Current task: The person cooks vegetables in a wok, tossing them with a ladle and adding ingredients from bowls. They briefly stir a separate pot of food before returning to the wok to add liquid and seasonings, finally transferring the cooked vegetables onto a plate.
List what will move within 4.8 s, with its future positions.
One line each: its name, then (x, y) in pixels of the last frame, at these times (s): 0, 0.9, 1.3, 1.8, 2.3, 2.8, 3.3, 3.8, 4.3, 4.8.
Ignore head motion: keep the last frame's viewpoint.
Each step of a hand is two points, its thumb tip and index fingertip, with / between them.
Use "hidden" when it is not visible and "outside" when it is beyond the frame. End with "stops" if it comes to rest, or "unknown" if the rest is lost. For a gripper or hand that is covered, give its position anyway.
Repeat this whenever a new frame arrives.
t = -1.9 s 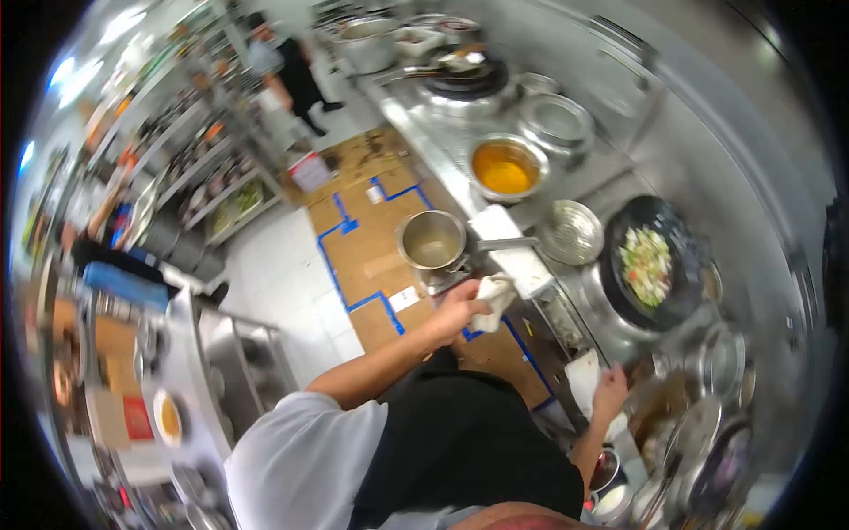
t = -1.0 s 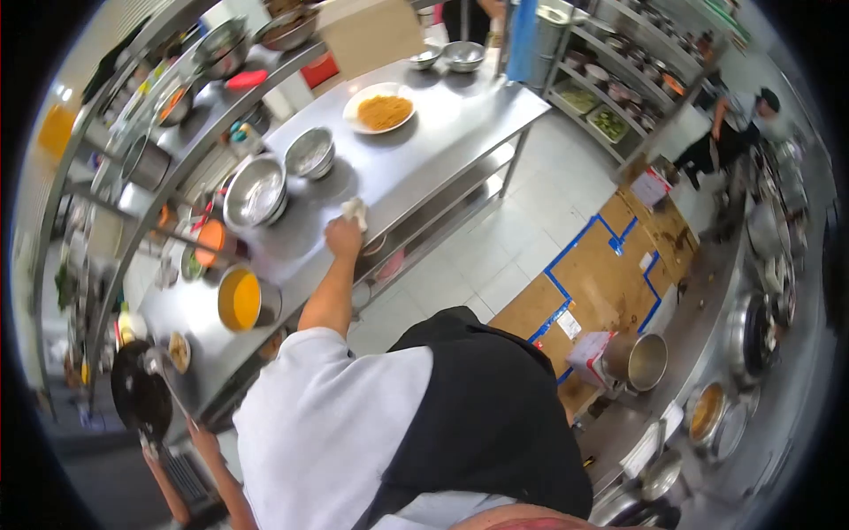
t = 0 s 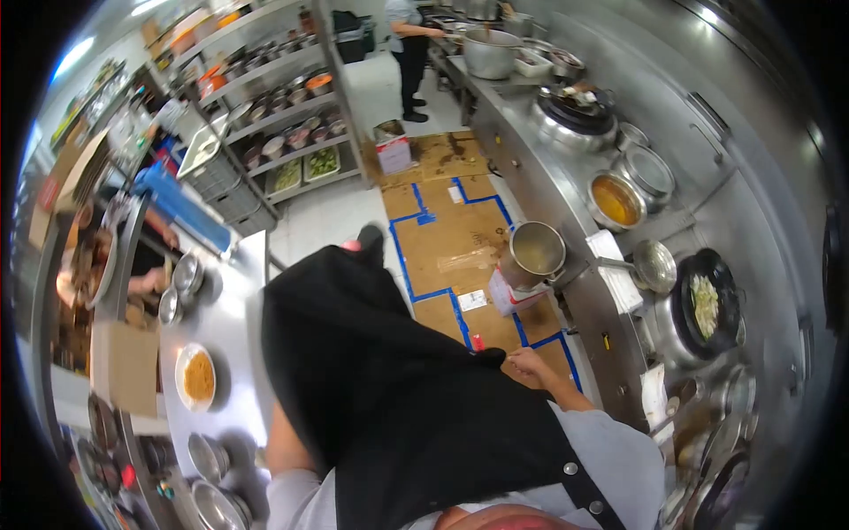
long steel ladle with wooden handle: (667, 420) (667, 420) (667, 420) (667, 420) (667, 420) (694, 405) (703, 345) (712, 319) (707, 310) (709, 329)
left hand: (402, 367)/(426, 341) (633, 281)/(665, 294) (564, 152)/(609, 162) (621, 215)/(669, 229) (605, 323)/(609, 312) (612, 276)/(611, 272) (696, 309)/(704, 301) (627, 300)/(622, 305) (716, 305)/(721, 305) (771, 302)/(767, 311)
right hand: (509, 357)/(510, 362) (559, 392)/(553, 396) (529, 389)/(528, 393) (527, 417)/(521, 420) (623, 446)/(616, 447) (670, 416)/(666, 420) (699, 372)/(710, 365) (708, 322)/(707, 324) (705, 323)/(711, 316) (704, 350)/(713, 345)

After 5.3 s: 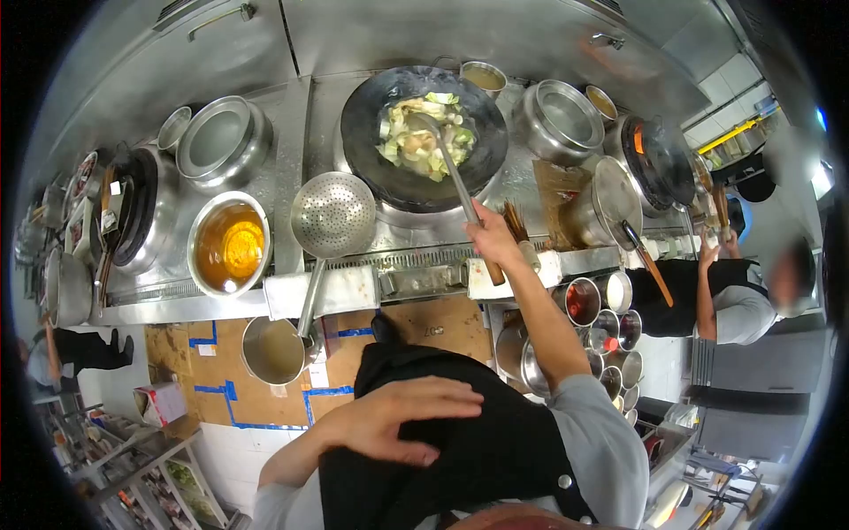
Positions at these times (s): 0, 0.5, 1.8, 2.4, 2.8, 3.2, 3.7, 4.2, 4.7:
long steel ladle with wooden handle: (456, 183) (555, 264) (540, 278) (540, 278) (540, 278) (540, 278) (541, 278) (544, 238) (246, 321)
left hand: (440, 456)/(477, 413) (502, 469)/(508, 458) outside/(397, 516) (447, 508)/(439, 485) outside/(402, 516) outside/(341, 512) (353, 525)/(344, 494) (360, 468)/(340, 450) (275, 505)/(262, 490)
right hand: (467, 227)/(476, 206) (549, 295)/(560, 272) (442, 451)/(447, 439) (509, 356)/(506, 351) (506, 361)/(504, 362) (450, 385)/(450, 381) (528, 326)/(547, 311) (515, 287)/(522, 282) (299, 375)/(299, 366)

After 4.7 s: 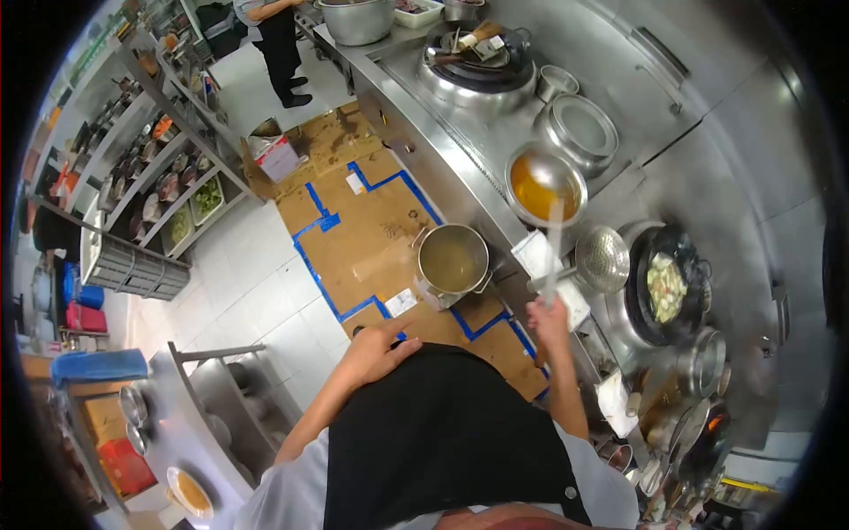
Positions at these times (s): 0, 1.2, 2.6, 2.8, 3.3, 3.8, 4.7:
long steel ladle with wooden handle: (554, 241) (487, 176) stops
left hand: (418, 345)/(410, 321) (277, 118)/(272, 113) outside outside outside outside outside
right hand: (532, 304)/(539, 301) (337, 28)/(353, 16) outside outside outside outside outside

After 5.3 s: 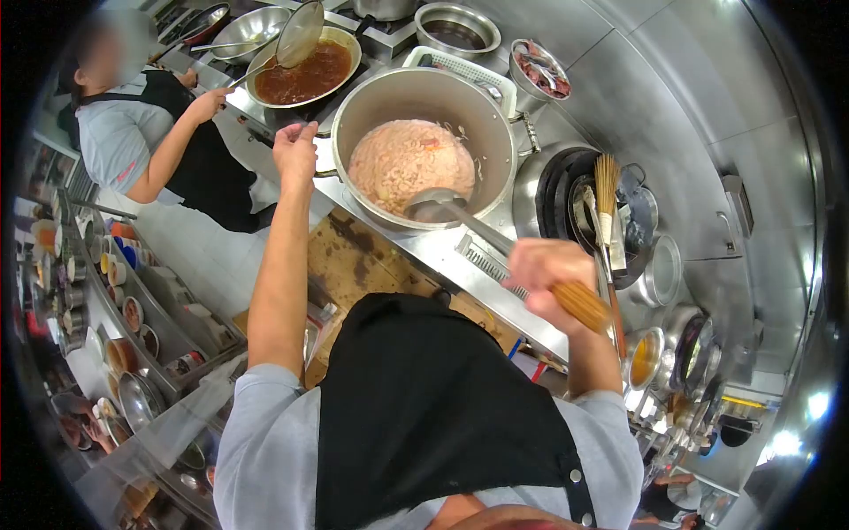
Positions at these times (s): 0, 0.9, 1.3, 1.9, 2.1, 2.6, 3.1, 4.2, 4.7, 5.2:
steel ladle with thick wooden handle: (497, 241) (485, 246) (451, 204) (478, 240) (478, 240) (478, 240) hidden hidden hidden hidden
left hand: (316, 123)/(302, 126) (314, 124)/(301, 124) (293, 129)/(292, 130) (424, 375)/(423, 368) (482, 394)/(479, 390) (566, 518)/(563, 516) (621, 519)/(622, 517) (661, 487)/(664, 478) (636, 410)/(635, 408) (609, 403)/(605, 404)
right hand: (524, 295)/(545, 289) (508, 299)/(529, 297) (451, 260)/(472, 256) (524, 369)/(537, 349) (513, 446)/(518, 435) (532, 505)/(530, 502) (556, 497)/(553, 494) (620, 470)/(616, 469) (622, 464)/(618, 464) (675, 429)/(674, 423)

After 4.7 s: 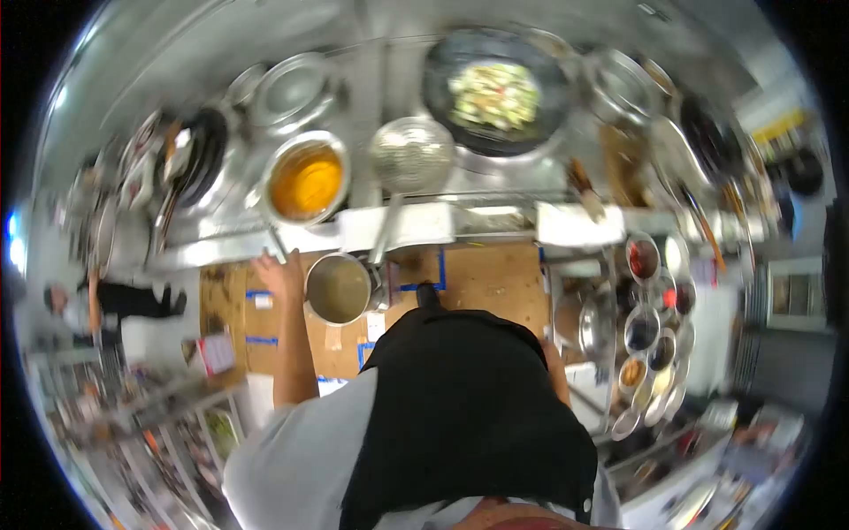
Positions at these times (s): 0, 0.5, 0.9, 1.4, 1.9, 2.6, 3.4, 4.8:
long steel ladle with wooden handle: (272, 233) (260, 240) (328, 122) (594, 154) (568, 107) (513, 110) (568, 114) (569, 115)
left hand: (293, 250)/(270, 251) (282, 265)/(284, 270) (393, 196)/(376, 184) (546, 211)/(539, 189) (488, 226)/(477, 209) (503, 138)/(499, 130) (491, 156)/(487, 138) (463, 184)/(460, 182)
right hand: (530, 343)/(529, 344) (470, 218)/(472, 206) (377, 183)/(376, 143) (629, 207)/(625, 175) (566, 131)/(568, 121) (533, 132)/(531, 105) (569, 142)/(571, 127) (564, 147)/(571, 129)

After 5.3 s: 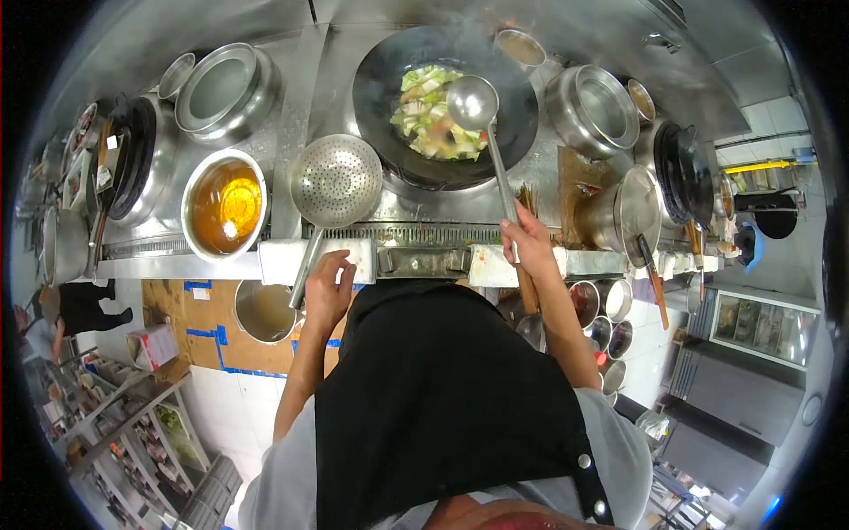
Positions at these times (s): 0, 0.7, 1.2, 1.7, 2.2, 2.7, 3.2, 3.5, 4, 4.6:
long steel ladle with wooden handle: (501, 183) (493, 183) (492, 185) (525, 159) (497, 168) (497, 170) (524, 168) (518, 180) (526, 265) (476, 277)
left hand: (350, 267)/(346, 266) (359, 262)/(355, 257) (364, 257)/(361, 251) (367, 256)/(363, 253) (373, 253)/(370, 249) (373, 258)/(369, 252) (189, 217)/(172, 176) unknown
right hand: (503, 223)/(502, 198) (494, 221)/(494, 196) (495, 218)/(490, 201) (517, 197)/(522, 173) (499, 207)/(497, 184) (498, 205)/(496, 181) (566, 240)/(545, 204) (639, 307)/(597, 253) (592, 324)/(553, 275) (574, 331)/(536, 286)

